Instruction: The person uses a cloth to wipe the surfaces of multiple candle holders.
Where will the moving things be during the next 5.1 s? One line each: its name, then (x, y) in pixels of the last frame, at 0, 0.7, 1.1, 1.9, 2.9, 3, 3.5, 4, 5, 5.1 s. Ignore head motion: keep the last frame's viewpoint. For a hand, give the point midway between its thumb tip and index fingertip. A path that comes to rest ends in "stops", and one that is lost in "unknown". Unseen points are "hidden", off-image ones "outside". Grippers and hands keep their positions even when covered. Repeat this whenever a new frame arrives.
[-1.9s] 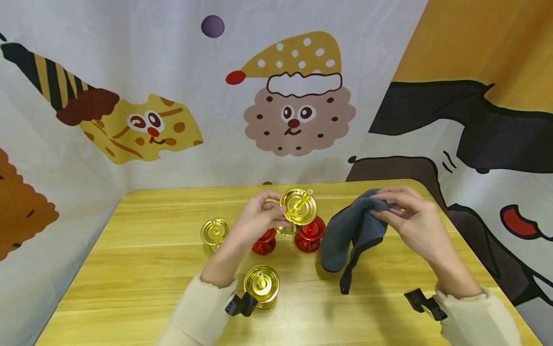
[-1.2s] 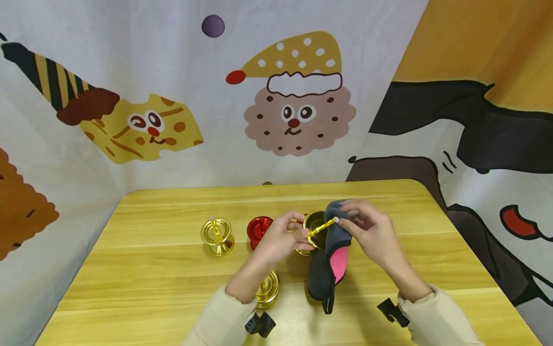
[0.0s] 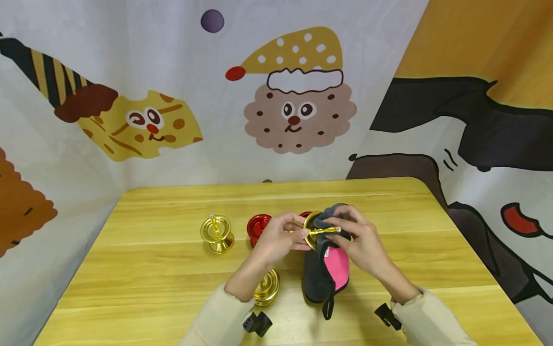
gold candle holder: (313, 232) (315, 231) (314, 233) (313, 236) (315, 234) (315, 235) (315, 237) (316, 233) (321, 251) (321, 248)
dark gray and pink cloth: (327, 259) (340, 256) (332, 261) (334, 264) (329, 267) (328, 267) (328, 268) (340, 258) (348, 261) (349, 259)
left hand: (310, 230) (307, 232) (310, 225) (310, 232) (315, 232) (316, 234) (313, 237) (307, 231) (317, 242) (316, 241)
right hand: (329, 232) (339, 229) (332, 230) (333, 233) (329, 236) (327, 238) (328, 240) (351, 229) (343, 248) (343, 246)

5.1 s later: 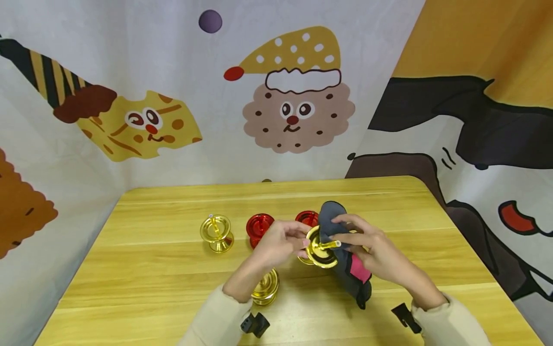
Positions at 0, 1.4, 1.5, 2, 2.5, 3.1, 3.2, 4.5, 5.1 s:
gold candle holder: (320, 247) (314, 232) (313, 228) (312, 228) (312, 225) (316, 224) (317, 223) (312, 223) (312, 223)
dark gray and pink cloth: (347, 258) (339, 253) (332, 260) (333, 264) (330, 259) (329, 262) (330, 261) (320, 261) (320, 260)
left hand: (315, 240) (309, 229) (307, 227) (309, 222) (304, 213) (313, 220) (318, 228) stops
right hand: (342, 245) (338, 237) (335, 239) (335, 244) (343, 237) (342, 231) (344, 229) (334, 231) (335, 232)

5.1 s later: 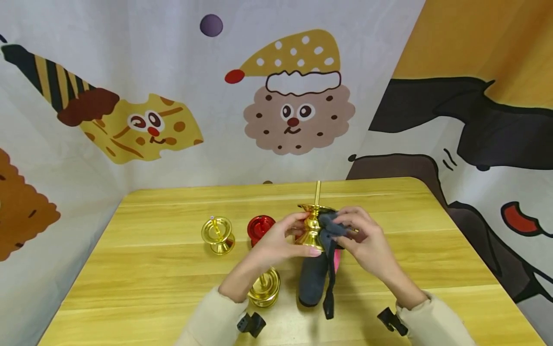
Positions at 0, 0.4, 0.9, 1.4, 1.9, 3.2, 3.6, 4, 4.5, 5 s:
gold candle holder: (313, 224) (310, 226) (307, 224) (308, 229) (309, 233) (256, 185) (255, 196) (258, 202) (263, 203) (263, 200)
dark gray and pink cloth: (321, 261) (323, 259) (325, 257) (325, 261) (324, 262) (342, 260) (342, 262) stops
left hand: (316, 232) (310, 233) (313, 234) (305, 229) (302, 216) (246, 179) (246, 189) (250, 196) (253, 200) (248, 194)
right hand: (335, 233) (332, 234) (325, 238) (332, 234) (332, 236) (361, 237) (359, 239) stops

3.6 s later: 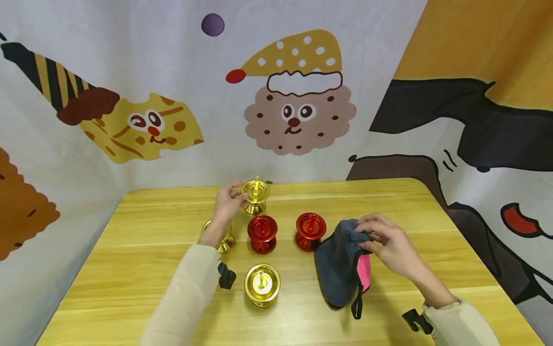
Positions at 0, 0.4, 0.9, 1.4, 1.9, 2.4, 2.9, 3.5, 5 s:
gold candle holder: (256, 196) (259, 202) (264, 204) stops
gold candle holder: (221, 237) (221, 237) (221, 237) (221, 237) (221, 237) (221, 237) (220, 237) (226, 223) (287, 225)
dark gray and pink cloth: (343, 262) (344, 265) (344, 266) (343, 265) (345, 266) (346, 266) (346, 264) (348, 256) (310, 253)
left hand: (246, 189) (250, 196) (254, 200) (248, 194) (212, 189) (202, 219) (208, 230) (213, 215) (282, 217)
right hand: (360, 240) (359, 243) (359, 244) (361, 244) (364, 242) (365, 242) (367, 240) (370, 230) (314, 220)

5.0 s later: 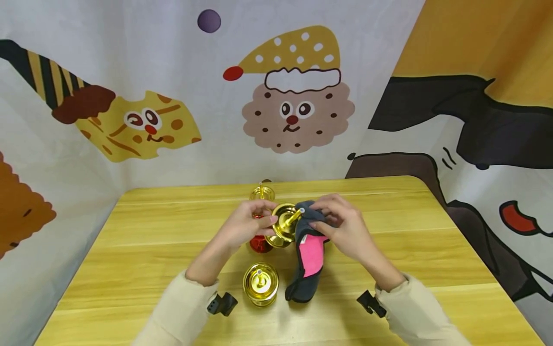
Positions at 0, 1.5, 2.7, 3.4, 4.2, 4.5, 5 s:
dark gray and pink cloth: (308, 252) (307, 256) (307, 260) (305, 261) (320, 258) (315, 250) (310, 250)
left hand: (280, 216) (285, 225) (285, 221) (285, 226) (282, 229) (281, 220) (279, 222)
right hand: (312, 219) (305, 226) (306, 229) (304, 231) (324, 225) (326, 221) (307, 237)

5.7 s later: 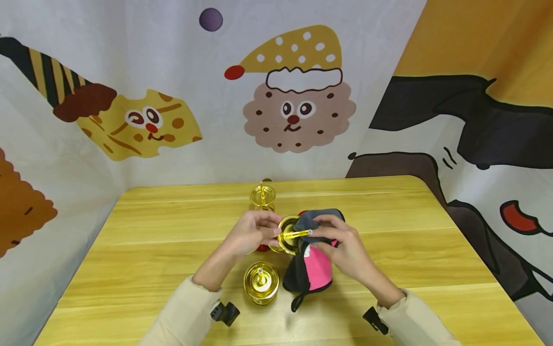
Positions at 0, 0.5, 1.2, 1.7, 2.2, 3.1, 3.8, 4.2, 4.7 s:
gold candle holder: (289, 235) (288, 235) (288, 231) (290, 226) (289, 234) (291, 228) (290, 225) (279, 223) (290, 223)
left hand: (283, 229) (282, 230) (282, 226) (284, 222) (285, 227) (285, 226) (284, 224) (270, 212) (281, 211)
right hand: (312, 243) (312, 240) (312, 239) (310, 239) (314, 240) (309, 243) (302, 244) (325, 229) (317, 233)

